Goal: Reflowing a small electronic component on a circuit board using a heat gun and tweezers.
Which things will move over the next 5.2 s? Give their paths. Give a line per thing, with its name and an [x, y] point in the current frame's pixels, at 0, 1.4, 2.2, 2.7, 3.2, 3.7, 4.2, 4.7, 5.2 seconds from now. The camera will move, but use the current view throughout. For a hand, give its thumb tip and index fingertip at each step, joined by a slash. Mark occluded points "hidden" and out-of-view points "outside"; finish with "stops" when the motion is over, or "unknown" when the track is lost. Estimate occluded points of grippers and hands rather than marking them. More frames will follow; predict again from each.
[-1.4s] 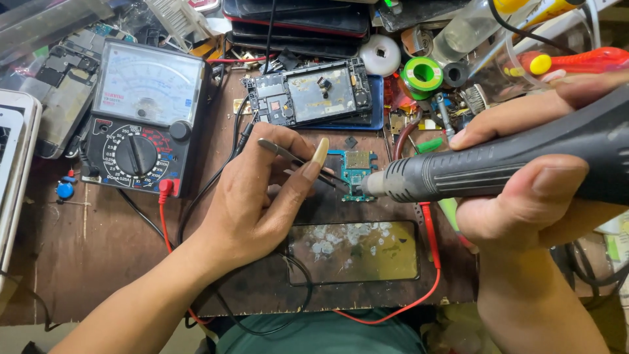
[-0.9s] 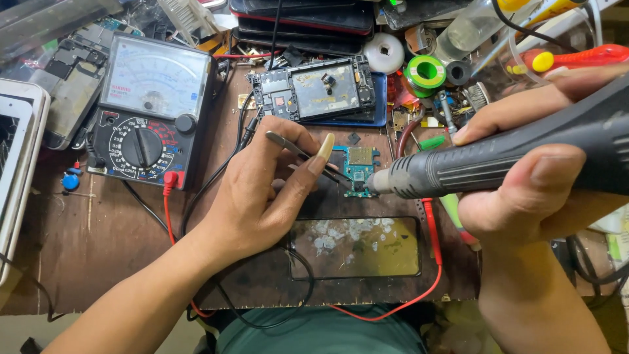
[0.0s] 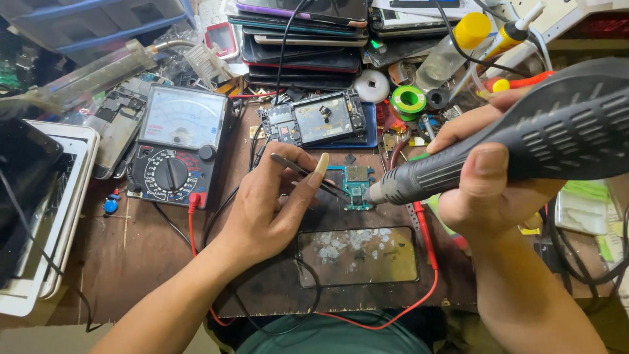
black heat gun: [511, 141] [502, 150] [510, 148] [499, 152] stops
right hand: [476, 146]/[443, 160] [465, 157]/[445, 154] [477, 152]/[442, 160] [462, 159]/[435, 166] [467, 155]/[440, 164] [475, 149]/[447, 158] [466, 150]/[446, 152] [473, 148]/[460, 141] [471, 152]/[437, 167]

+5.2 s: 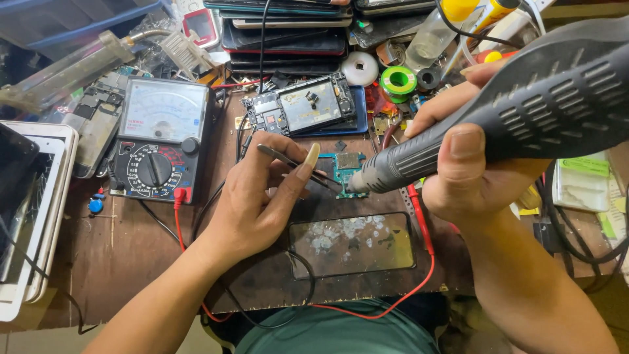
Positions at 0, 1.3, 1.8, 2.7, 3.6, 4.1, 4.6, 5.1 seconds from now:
right hand: [456, 125]/[424, 146] [451, 129]/[422, 146] [463, 125]/[435, 136] [448, 139]/[423, 143] [463, 126]/[432, 142] [449, 140]/[423, 146] [458, 135]/[429, 143] [454, 130]/[425, 139]

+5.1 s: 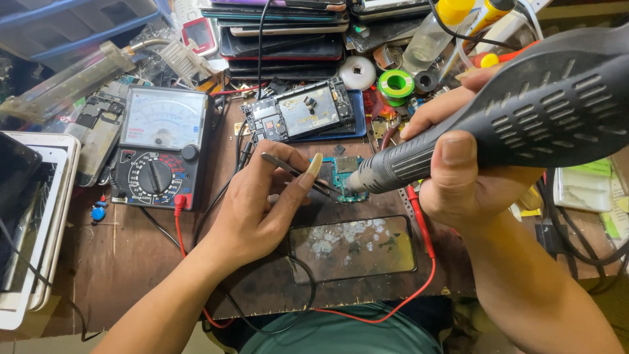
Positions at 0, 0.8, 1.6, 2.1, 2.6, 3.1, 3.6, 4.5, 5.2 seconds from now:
right hand: [448, 133]/[422, 142] [449, 123]/[429, 139] [443, 133]/[433, 137] [444, 136]/[425, 145] [452, 127]/[455, 100] [454, 124]/[433, 135] [442, 129]/[449, 102] [445, 139]/[434, 123] [447, 137]/[420, 153]

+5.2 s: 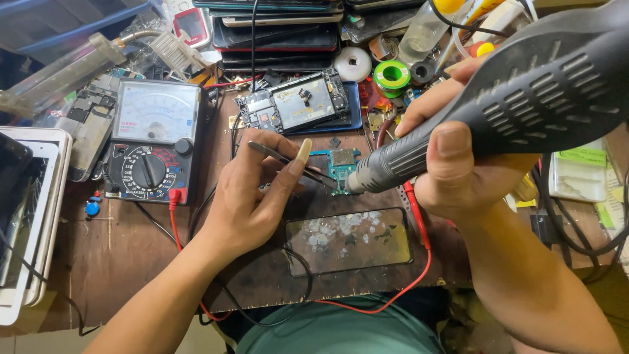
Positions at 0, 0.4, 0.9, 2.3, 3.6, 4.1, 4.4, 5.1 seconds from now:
black heat gun: [479, 119] [483, 113] [485, 117] [480, 119] [489, 108] [477, 114] [483, 114] [477, 115]
right hand: [441, 126]/[415, 144] [445, 118]/[426, 130] [447, 122]/[419, 143] [441, 123]/[417, 138] [453, 113]/[425, 130] [441, 120]/[443, 99] [444, 120]/[425, 132] [442, 120]/[430, 121]

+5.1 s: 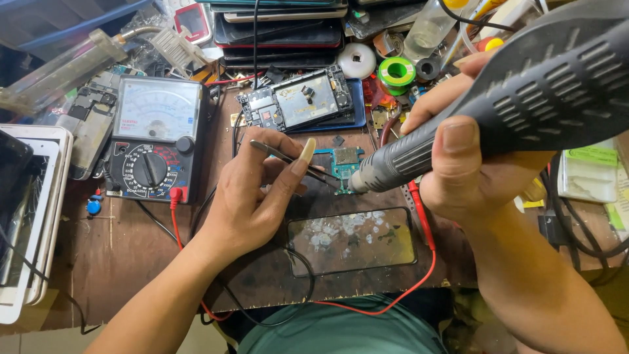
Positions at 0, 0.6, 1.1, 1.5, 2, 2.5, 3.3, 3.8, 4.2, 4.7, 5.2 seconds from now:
black heat gun: [486, 113] [494, 112] [494, 108] [499, 107] [495, 111] [490, 112] [494, 104] [482, 111] [476, 117] [482, 115] [488, 113]
right hand: [450, 119]/[437, 119] [455, 118]/[425, 139] [456, 114]/[432, 127] [461, 113]/[431, 129] [459, 113]/[429, 133] [453, 116]/[430, 136] [461, 107]/[436, 128] [445, 117]/[445, 87] [442, 124]/[460, 81] [445, 119]/[427, 124] [450, 115]/[440, 106]

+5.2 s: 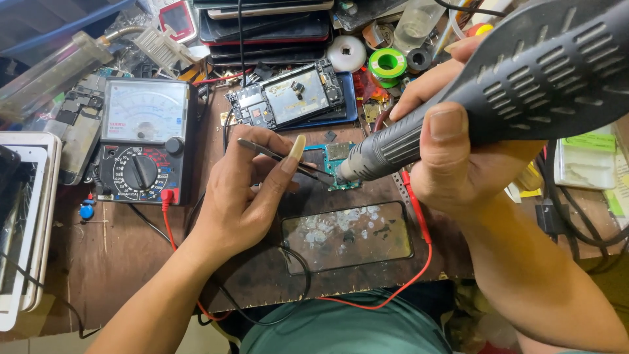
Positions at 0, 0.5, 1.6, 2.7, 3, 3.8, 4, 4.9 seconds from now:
black heat gun: [475, 101] [482, 96] [490, 93] [487, 93] [477, 101] stops
right hand: [435, 104]/[427, 95] [447, 100]/[428, 97] [453, 95]/[433, 106] [453, 97]/[448, 89] [438, 106]/[434, 93] [442, 107]/[448, 80] [442, 107]/[439, 88] [444, 102]/[439, 88]

